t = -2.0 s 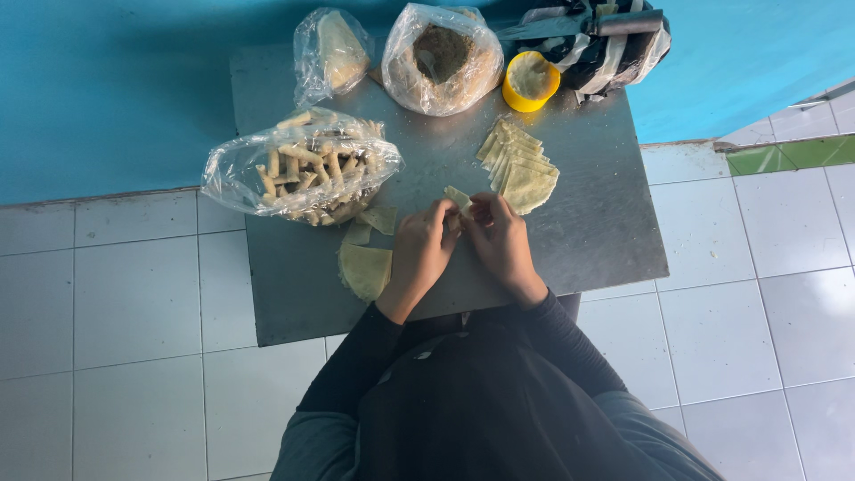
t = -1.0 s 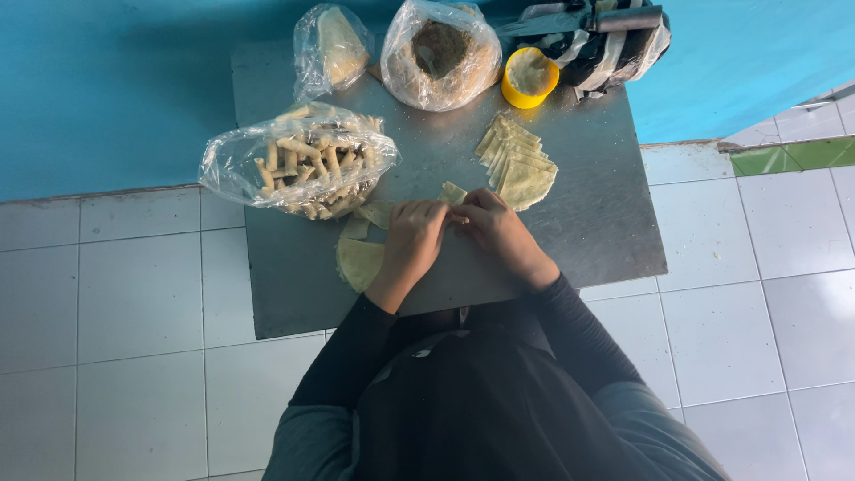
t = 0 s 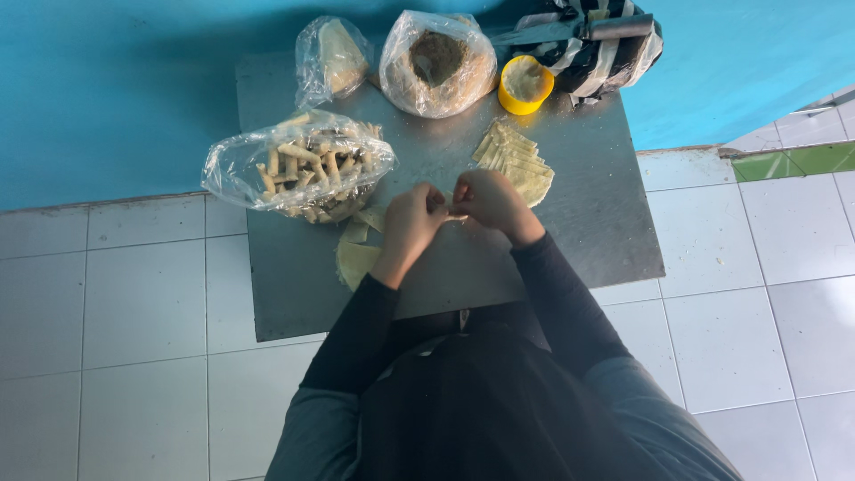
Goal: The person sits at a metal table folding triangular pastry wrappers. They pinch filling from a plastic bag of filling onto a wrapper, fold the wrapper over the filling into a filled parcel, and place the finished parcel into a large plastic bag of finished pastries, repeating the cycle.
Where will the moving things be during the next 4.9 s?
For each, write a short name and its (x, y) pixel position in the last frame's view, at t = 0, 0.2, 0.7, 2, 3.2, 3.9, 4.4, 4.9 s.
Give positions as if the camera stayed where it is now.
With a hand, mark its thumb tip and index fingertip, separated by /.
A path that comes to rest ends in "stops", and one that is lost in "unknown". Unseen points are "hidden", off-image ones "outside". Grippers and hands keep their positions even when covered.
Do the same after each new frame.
triangular pastry wrapper: hidden hidden hidden hidden (524, 187) (516, 177) (467, 195) (471, 198)
left hand: (446, 207)/(439, 201) (447, 208)/(445, 205) (444, 215)/(446, 211) (442, 191)/(432, 188) (330, 163)/(303, 161) (470, 193)/(472, 187) (448, 201)/(442, 192) (452, 202)/(445, 190)
right hand: (452, 210)/(460, 202) (453, 211)/(459, 203) (462, 211)/(460, 206) (457, 190)/(462, 182) (516, 204)/(513, 198) (533, 154)/(530, 148) (461, 132)/(466, 106) (445, 63)/(444, 55)

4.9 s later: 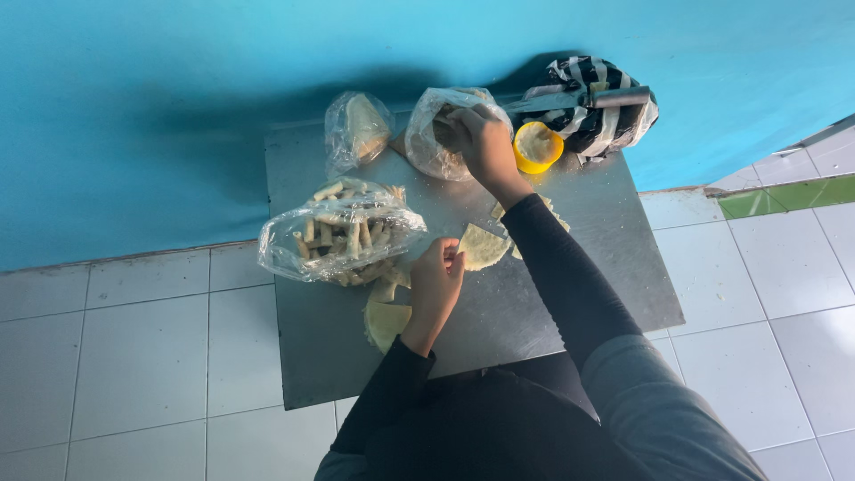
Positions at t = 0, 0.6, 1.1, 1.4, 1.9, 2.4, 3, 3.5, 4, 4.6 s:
small clear plastic spoon: hidden (479, 141) (494, 246) (489, 259) (506, 205) hidden hidden hidden hidden hidden
left hand: (463, 252)/(456, 241) (459, 256)/(451, 237) (458, 253)/(450, 237) (454, 251)/(446, 236) (457, 244)/(453, 236) (476, 259)/(468, 245) (473, 261)/(468, 248) (475, 258)/(468, 246) (473, 259)/(468, 246) (475, 274)/(470, 252)
right hand: (454, 125)/(453, 118) (517, 132)/(505, 134) (529, 243)/(519, 241) (516, 280)/(507, 267) (543, 217)/(531, 210) (503, 241)/(504, 228) (504, 248)/(503, 240) (503, 250)/(503, 236) (488, 261)/(490, 244) (480, 269)/(471, 248)

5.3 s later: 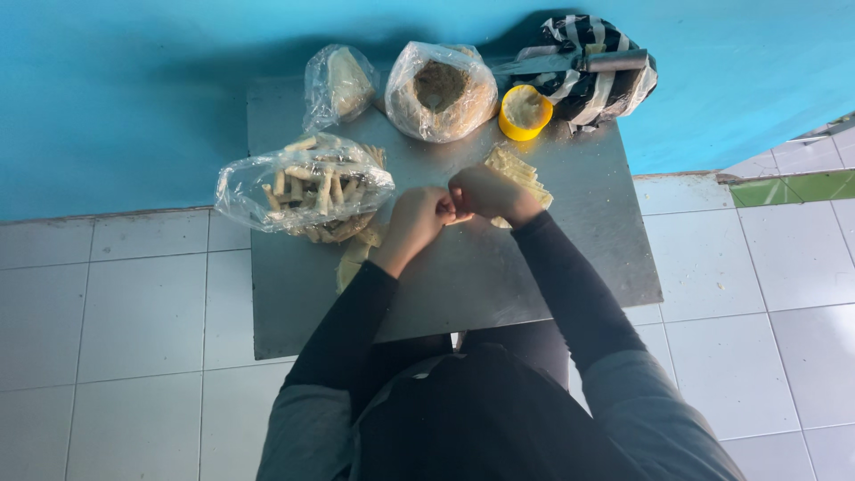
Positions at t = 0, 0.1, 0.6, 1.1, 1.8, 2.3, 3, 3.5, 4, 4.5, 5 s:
triangular pastry wrapper: (457, 218) (458, 218) (457, 211) (457, 204) (453, 193) (453, 182) hidden hidden hidden hidden hidden
triangular pastry wrapper: hidden hidden hidden hidden hidden hidden hidden hidden (516, 197) (507, 189) (470, 189)
large clear bag of rolled pastries: (309, 188) (309, 188) (309, 188) (309, 188) (309, 188) (309, 188) (320, 190) (322, 133) (319, 173) stops
left hand: (457, 211)/(448, 207) (455, 218)/(451, 214) (454, 211)/(446, 208) (455, 205)/(444, 204) (438, 176)/(430, 173) (459, 184)/(443, 180) (298, 188)/(241, 189) (261, 107)/(271, 125) (416, 220)/(400, 206) (493, 211)/(494, 196) (450, 187)/(454, 195)
right hand: (462, 202)/(462, 202) (463, 210)/(460, 208) (458, 211)/(466, 201) (461, 203)/(467, 196) (454, 176)/(461, 169) (505, 167)/(508, 164) (401, 186)/(419, 187) (382, 69)/(387, 91) (520, 196)/(518, 183) (514, 206)/(514, 199) (475, 203)/(471, 196)

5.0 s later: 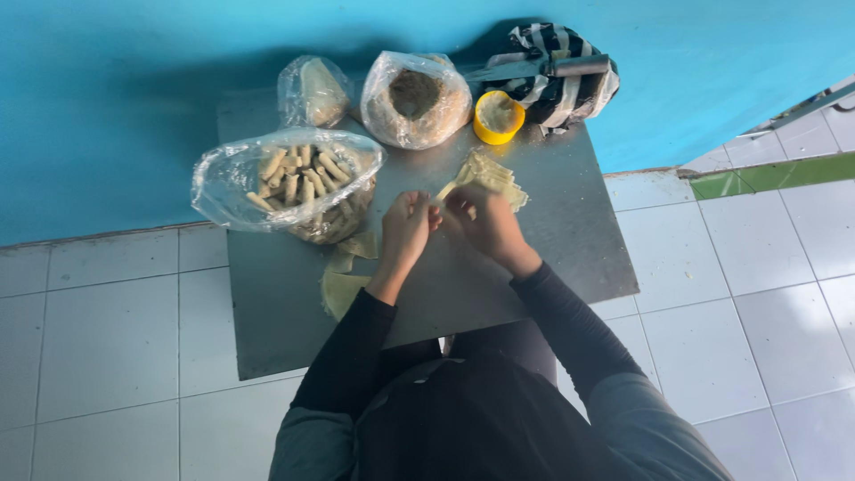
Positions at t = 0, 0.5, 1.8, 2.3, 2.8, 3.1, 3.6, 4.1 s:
triangular pastry wrapper: (448, 195) (451, 215) stops
small clear plastic spoon: hidden hidden (471, 182) (464, 224) (483, 227) (487, 159) (440, 105) (441, 108)
left hand: (428, 193)/(432, 201) (427, 214)/(422, 208) (425, 224)/(419, 216) stops
right hand: (454, 208)/(450, 201) (409, 134)/(407, 120) (518, 173)/(506, 175) (496, 225)/(490, 221) (522, 236)/(513, 235) (527, 164)/(519, 161) (458, 92)/(456, 92) (462, 89)/(455, 90)

